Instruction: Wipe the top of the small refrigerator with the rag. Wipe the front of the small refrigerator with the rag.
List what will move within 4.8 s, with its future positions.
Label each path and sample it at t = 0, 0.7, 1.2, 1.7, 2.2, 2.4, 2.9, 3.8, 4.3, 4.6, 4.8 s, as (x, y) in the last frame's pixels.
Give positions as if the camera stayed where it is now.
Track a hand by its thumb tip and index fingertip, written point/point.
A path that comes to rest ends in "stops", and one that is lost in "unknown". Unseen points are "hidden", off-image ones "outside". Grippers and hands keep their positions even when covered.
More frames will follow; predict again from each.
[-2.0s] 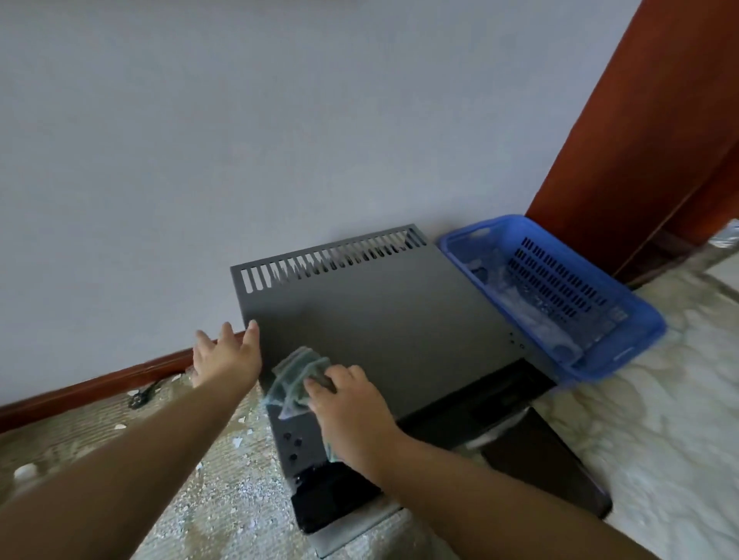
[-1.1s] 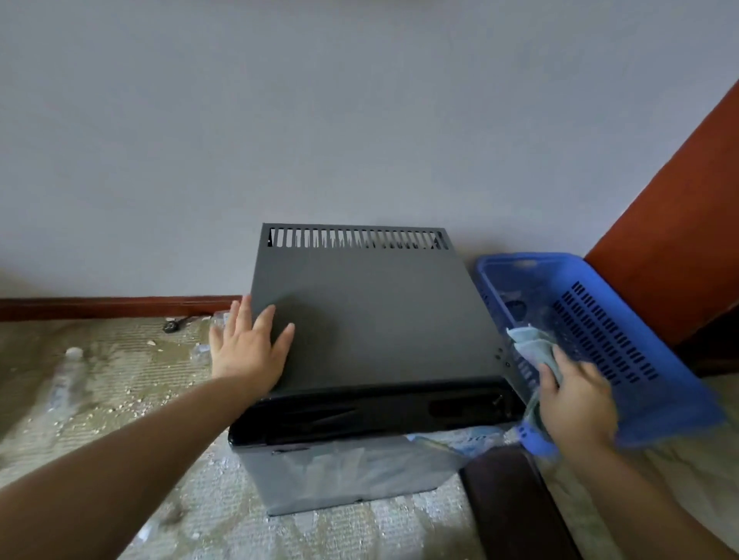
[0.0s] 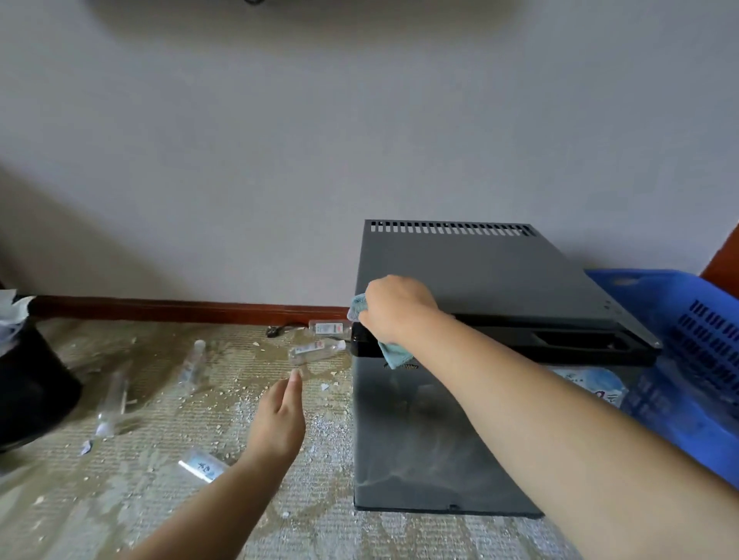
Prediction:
blue-green rag: (379, 329) (373, 327) (305, 339) (345, 465) outside (596, 475) (610, 359) (338, 407) (613, 465) (589, 400) (515, 396)
left hand: (295, 370)/(299, 369) (315, 328)/(338, 336) (277, 344)/(313, 358) (331, 434)/(356, 462) (400, 521)/(399, 517) (385, 508)/(370, 488) (378, 409)/(379, 337) (347, 447)/(371, 425) (435, 483)/(419, 446) (404, 462)/(410, 448) (383, 463)/(395, 456)
right hand: (369, 305)/(378, 311) (361, 304)/(381, 310) (297, 321)/(310, 325) (349, 427)/(338, 429) (444, 557)/outside (587, 482)/(587, 485) (584, 385)/(613, 364) (326, 413)/(317, 451) (593, 460)/(590, 465) (570, 415)/(583, 404) (498, 422)/(527, 398)

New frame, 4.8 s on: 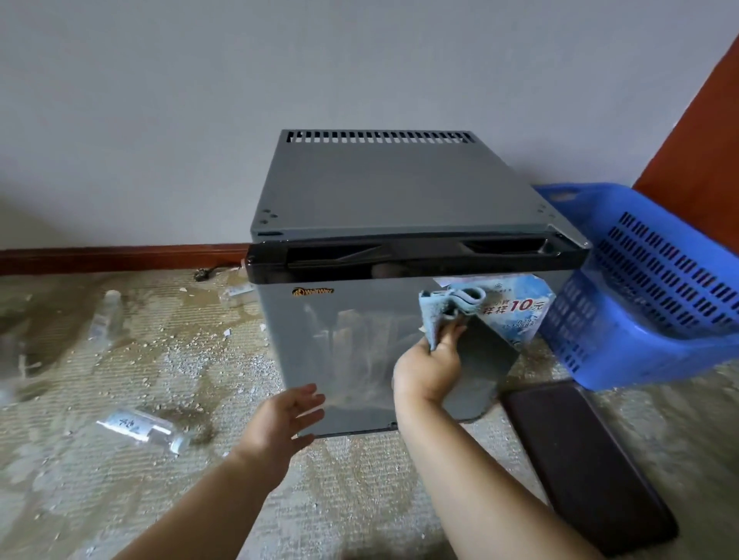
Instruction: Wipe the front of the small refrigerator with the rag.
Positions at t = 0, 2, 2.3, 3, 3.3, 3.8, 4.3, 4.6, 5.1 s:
blue-green rag: (445, 314) (330, 440) (329, 443) (321, 406) (317, 363) (332, 336) (346, 455) (342, 436) (357, 420)
left hand: (306, 396)/(321, 388) (304, 443)/(309, 441) (306, 449)/(312, 438) (287, 410)/(292, 403) (279, 365)/(277, 362) (275, 349)/(282, 330) (311, 457)/(317, 452) (310, 442)/(316, 436) (332, 421)/(337, 413)
right hand: (427, 341)/(457, 315) (347, 444)/(343, 442) (345, 444)/(342, 439) (344, 402)/(347, 394) (346, 359)/(346, 351) (362, 349)/(366, 321) (367, 456)/(367, 450) (361, 440)/(359, 431) (381, 418)/(381, 413)

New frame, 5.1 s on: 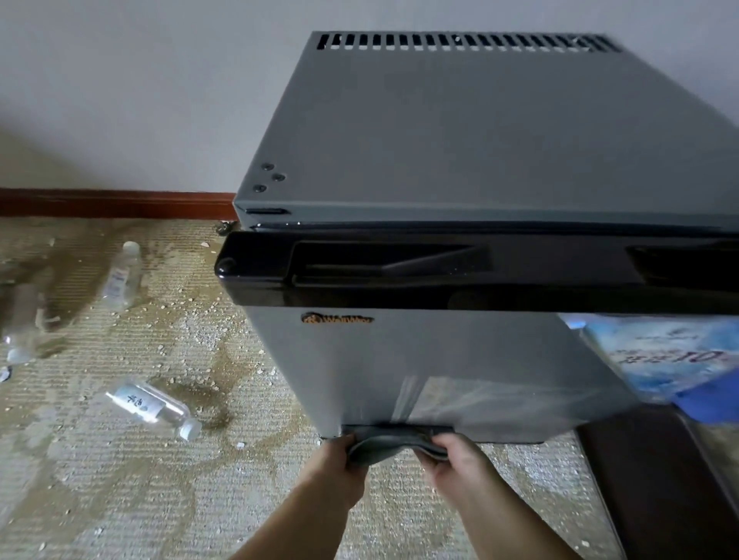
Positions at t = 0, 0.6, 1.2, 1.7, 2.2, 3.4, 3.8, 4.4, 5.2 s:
blue-green rag: (393, 442) (447, 381) (487, 542) (487, 473) (487, 441) outside outside outside (375, 366)
left hand: (361, 438)/(368, 429) (369, 366)/(365, 372) (422, 533)/(442, 521) (451, 452)/(465, 454) (456, 445)/(457, 433) outside outside outside (294, 347)/(249, 375)
right hand: (424, 443)/(424, 437) (512, 363)/(514, 366) (538, 545)/(520, 543) (517, 472)/(516, 464) (515, 436)/(514, 419) outside outside outside (447, 344)/(456, 352)

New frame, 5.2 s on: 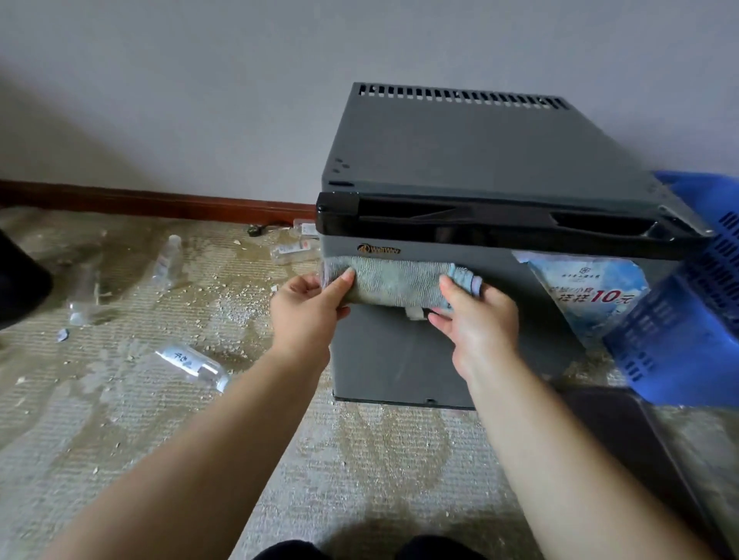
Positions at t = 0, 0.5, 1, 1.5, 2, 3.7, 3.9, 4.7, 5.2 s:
blue-green rag: (398, 283) (385, 366) (378, 408) (389, 385) (407, 267) hidden (415, 397) (480, 260) (503, 462)
left hand: (348, 269)/(321, 282) (350, 360)/(344, 363) (355, 401)/(348, 407) (356, 379)/(352, 388) (348, 255)/(339, 260) unknown
right hand: (443, 274)/(449, 276) (416, 365)/(424, 369) (399, 404)/(403, 411) (413, 381)/(420, 384) (450, 256)/(461, 257) unknown

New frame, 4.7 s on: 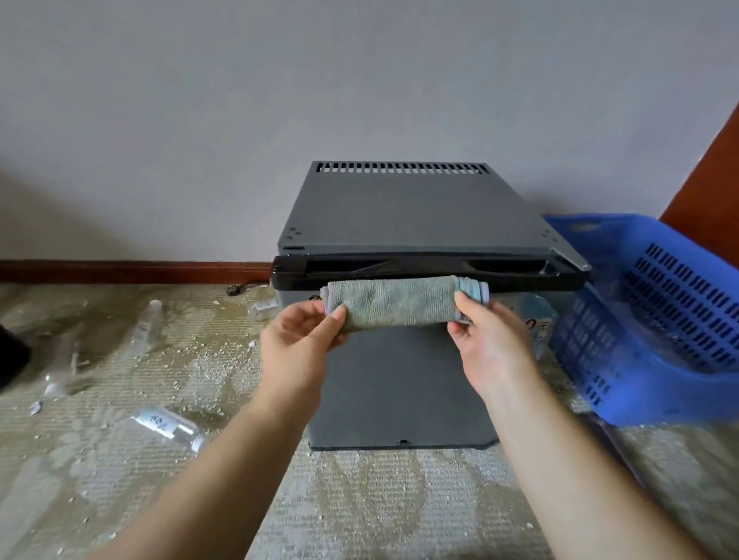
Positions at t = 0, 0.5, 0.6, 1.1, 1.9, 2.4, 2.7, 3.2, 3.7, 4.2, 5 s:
blue-green rag: (403, 301) (456, 486) (464, 455) (446, 366) (467, 449) (430, 438) (438, 392) (438, 397) (458, 455) (479, 386) (440, 440)
left hand: (341, 309)/(331, 309) (413, 524)/(406, 515) (392, 496)/(383, 487) (451, 253)/(432, 223) (529, 279)/(501, 226) (531, 279)/(497, 229) (532, 279)/(499, 229) (530, 282)/(497, 229) (526, 280)/(496, 228) (519, 264)/(500, 224) (329, 438)/(332, 435)
right hand: (449, 295)/(460, 296) (451, 485)/(459, 476) (454, 458)/(463, 453) (450, 354)/(460, 358) (476, 443)/(476, 457) (432, 433)/(435, 434) (438, 385)/(442, 383) (434, 393)/(447, 383) (462, 448)/(467, 457) (473, 383)/(479, 383) (418, 457)/(425, 442)

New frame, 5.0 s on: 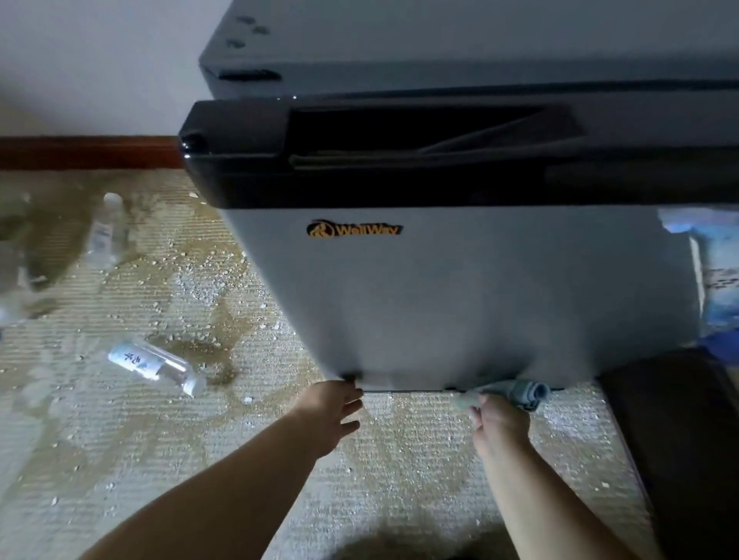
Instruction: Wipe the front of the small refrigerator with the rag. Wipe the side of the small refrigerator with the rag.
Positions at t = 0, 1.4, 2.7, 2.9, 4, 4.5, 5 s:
blue-green rag: (503, 394) (253, 410) (274, 302) (237, 265) (253, 75) (257, 84) (261, 93)
left hand: (355, 392)/(358, 383) (258, 387)/(247, 405) (277, 300)/(286, 306) (224, 242)/(249, 254) (285, 65)/(247, 125) unknown
right hand: (471, 410)/(483, 396) (148, 372)/(99, 363) outside/(82, 94) outside/(132, 100) outside unknown

